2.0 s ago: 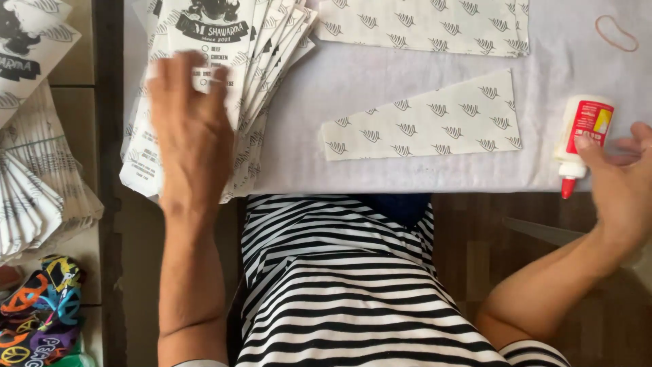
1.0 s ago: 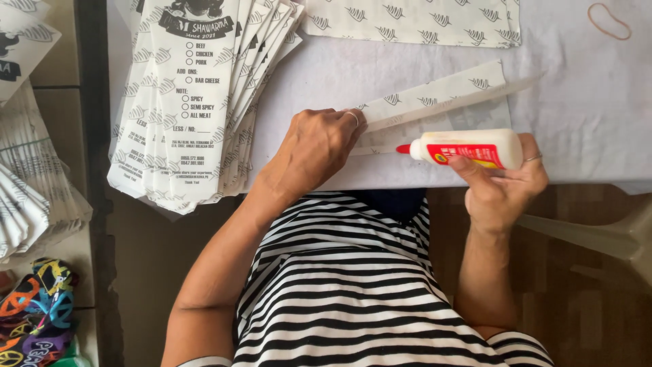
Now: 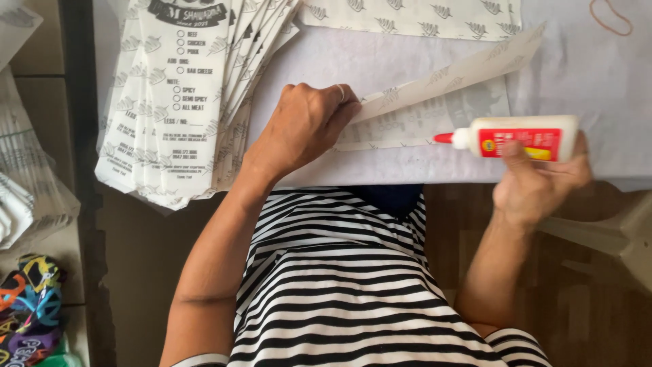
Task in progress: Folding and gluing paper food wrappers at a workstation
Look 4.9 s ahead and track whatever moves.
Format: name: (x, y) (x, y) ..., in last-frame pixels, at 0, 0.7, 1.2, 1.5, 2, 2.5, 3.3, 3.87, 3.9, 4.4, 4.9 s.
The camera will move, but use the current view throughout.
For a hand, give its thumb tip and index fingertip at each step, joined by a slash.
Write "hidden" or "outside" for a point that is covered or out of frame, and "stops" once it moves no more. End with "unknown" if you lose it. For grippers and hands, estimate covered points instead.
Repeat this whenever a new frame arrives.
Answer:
white glue bottle with red cap: (514, 139) (469, 119) (580, 128) (580, 128) (580, 128) (580, 128) (607, 145) (489, 123) (501, 125) (592, 135) (453, 119)
printed paper shawarma wrapper: (428, 107) (417, 101) (416, 110) (418, 112) (391, 146) (195, 77) stops
printed paper shawarma wrapper: hidden hidden hidden hidden (417, 9) (411, 17) (411, 94) (420, 94) (421, 94) (423, 94) (421, 86)
left hand: (352, 105)/(346, 111) (361, 119)/(358, 120) (379, 189)/(386, 136) (380, 192)/(387, 139) (338, 183)/(357, 172) (148, 93)/(113, 70) (359, 127)/(356, 108) (349, 90)/(337, 96) (348, 90)/(337, 96) (349, 87)/(340, 93) (344, 81)/(333, 89)
right hand: (506, 140)/(545, 135) (475, 128)/(508, 132) (504, 128)/(518, 104) (422, 181)/(448, 117) (489, 91)/(502, 72) (474, 64)/(451, 62) (597, 151)/(620, 136) (466, 125)/(493, 124) (475, 124)/(501, 126) (569, 129)/(647, 127) (435, 123)/(459, 123)

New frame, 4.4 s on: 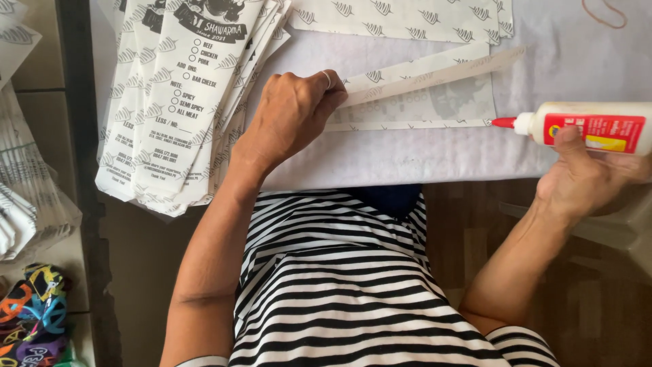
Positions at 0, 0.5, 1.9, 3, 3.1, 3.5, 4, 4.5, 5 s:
white glue bottle with red cap: (585, 128) (445, 117) (555, 123) (555, 123) (555, 123) (555, 123) (555, 123) (555, 123) (567, 123)
printed paper shawarma wrapper: (413, 94) (410, 86) (400, 99) (402, 95) (400, 95) (404, 96) (357, 136) (169, 97) (172, 99)
printed paper shawarma wrapper: hidden hidden hidden hidden hidden (402, 6) (401, 3) (393, 93) (395, 96)
left hand: (339, 90)/(332, 96) (335, 84)/(324, 92) (370, 124)/(360, 94) (432, 142)/(406, 79) (418, 151)/(379, 74) (398, 166)/(337, 74) (310, 162)/(305, 114) (158, 77)/(142, 53) (344, 132)/(343, 111)
right hand: (562, 124)/(640, 119) (426, 122)/(450, 121) (371, 191)/(386, 121) (424, 106)/(458, 49) (423, 105)/(459, 48) (428, 111)/(479, 40) (483, 49)/(430, 12) (443, 126)/(445, 104) (552, 129)/(573, 129)

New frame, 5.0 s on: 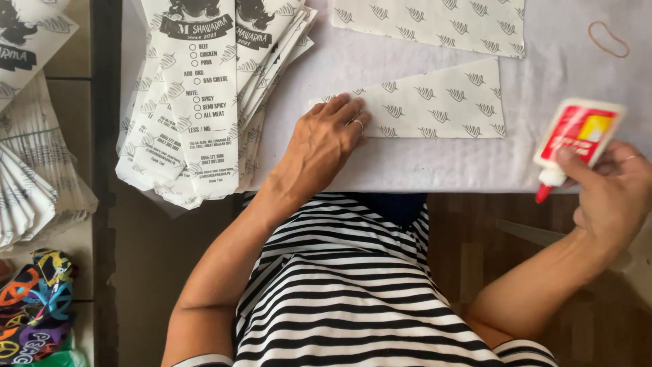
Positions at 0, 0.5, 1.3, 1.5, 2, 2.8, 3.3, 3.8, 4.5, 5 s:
white glue bottle with red cap: (577, 142) (492, 136) (595, 146) (564, 138) (416, 125) (578, 140) stops
printed paper shawarma wrapper: (418, 105) (426, 101) (434, 104) (433, 100) (429, 85) (411, 108) (422, 107) (416, 106) (407, 156) (211, 76)
printed paper shawarma wrapper: (430, 22) (430, 22) (430, 22) (430, 22) (430, 22) (430, 22) (430, 22) (430, 22) (434, 16) (423, 58)
left hand: (364, 136)/(366, 117) (360, 101)/(348, 110) (356, 96)/(349, 98) (351, 93)/(346, 98) (347, 87)/(342, 97) (384, 177)/(386, 126) (386, 179)/(391, 128) (413, 193)/(410, 119) (361, 178)/(400, 153) (174, 60)/(156, 26)
right hand: (561, 147)/(582, 149) (479, 142)/(515, 130) (581, 142)/(646, 136) (546, 138)/(592, 138) (405, 129)/(430, 122) (592, 131)/(619, 110) (417, 177)/(441, 118) (405, 167)/(408, 102) (477, 55)/(474, 28) (509, 98)/(477, 86)

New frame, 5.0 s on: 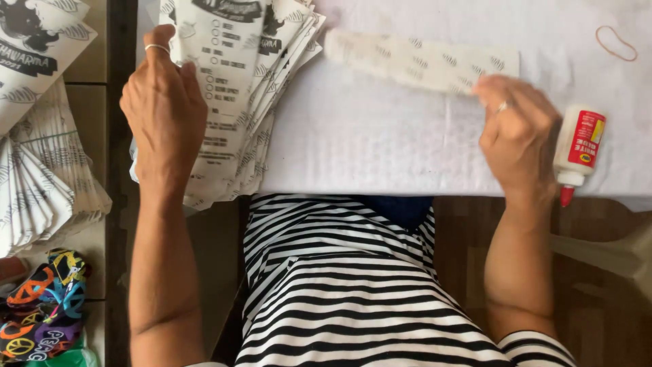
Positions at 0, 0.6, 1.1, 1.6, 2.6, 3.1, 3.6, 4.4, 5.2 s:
white glue bottle with red cap: (580, 146) (576, 156) (495, 140) (604, 151) (390, 129) (595, 125) (579, 133) stops
printed paper shawarma wrapper: (426, 63) (426, 111) (439, 105) (443, 101) (436, 88) (423, 110) (422, 104) (414, 103) (399, 115)
left hand: (184, 66)/(168, 34) (376, 142)/(374, 121) (371, 101)/(362, 105) (371, 100)/(362, 105) (363, 92)/(357, 96) (371, 129)/(379, 130) (367, 123)/(374, 122) (354, 145)/(326, 135) (397, 173)/(357, 93)
right hand: (512, 102)/(480, 90) (570, 148)/(587, 142) (482, 142)/(526, 138) (604, 147)/(644, 147) (383, 133)/(413, 126) (617, 104)/(622, 99) (469, 129)/(466, 132) (415, 134)/(430, 71) (389, 175)/(420, 89)

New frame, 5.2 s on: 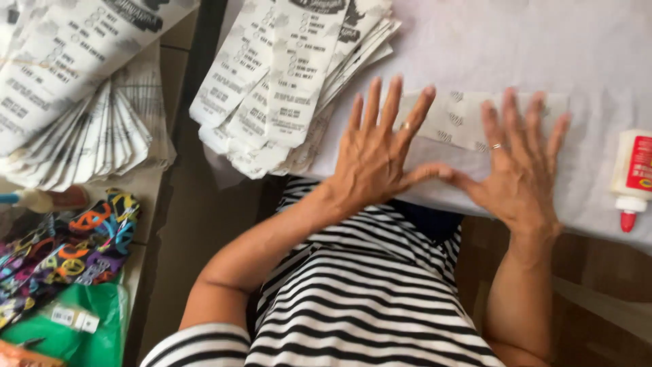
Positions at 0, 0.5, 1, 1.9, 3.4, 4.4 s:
printed paper shawarma wrapper: (464, 120) (454, 160) (287, 96) (307, 98) (397, 87) (459, 96)
stack of printed paper wrappers: (285, 82) (289, 85) (271, 84) (300, 97) (259, 88) (252, 95)
left hand: (448, 177)/(428, 93) (278, 50)/(245, 61) (265, 28)/(232, 80) (317, 99)/(283, 65) (386, 95)/(345, 37) (336, 108)/(319, 67)
right hand: (440, 176)/(487, 100) (501, 158)/(462, 159) (310, 64)/(280, 26) (329, 114)/(364, 71) (372, 162)/(377, 134) (504, 161)/(513, 161)

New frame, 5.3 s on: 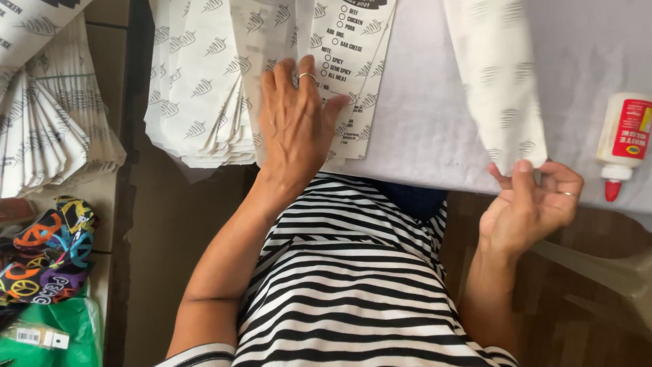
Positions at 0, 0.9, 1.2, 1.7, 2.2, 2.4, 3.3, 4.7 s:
printed paper shawarma wrapper: (499, 82) (477, 73) (477, 73) (477, 73) (477, 73) (477, 73) (477, 73) (602, 89)
printed paper shawarma wrapper: (351, 66) (374, 63) (384, 65) (391, 58) (416, 83) (439, 74) (460, 82) (449, 81)
printed paper shawarma wrapper: (270, 66) (256, 70) stops
printed paper shawarma wrapper: hidden (334, 65) (336, 67) (317, 56) (327, 63) stops
printed paper shawarma wrapper: hidden hidden hidden (360, 70) (370, 59) (396, 50) (393, 72) (393, 72)
left hand: (344, 98)/(305, 57) (345, 68)/(329, 60) (331, 82)/(328, 60) (335, 75)/(317, 52) (337, 103)/(351, 44) (366, 110)/(400, 65) (447, 152)/(450, 139) (488, 182)/(492, 176)
right hand: (524, 164)/(541, 171) (374, 145)/(376, 133) (368, 152)/(384, 129) (413, 134)/(426, 116) (471, 137)/(478, 114) (470, 154)/(475, 145) (533, 165)/(519, 152) (505, 184)/(514, 180)

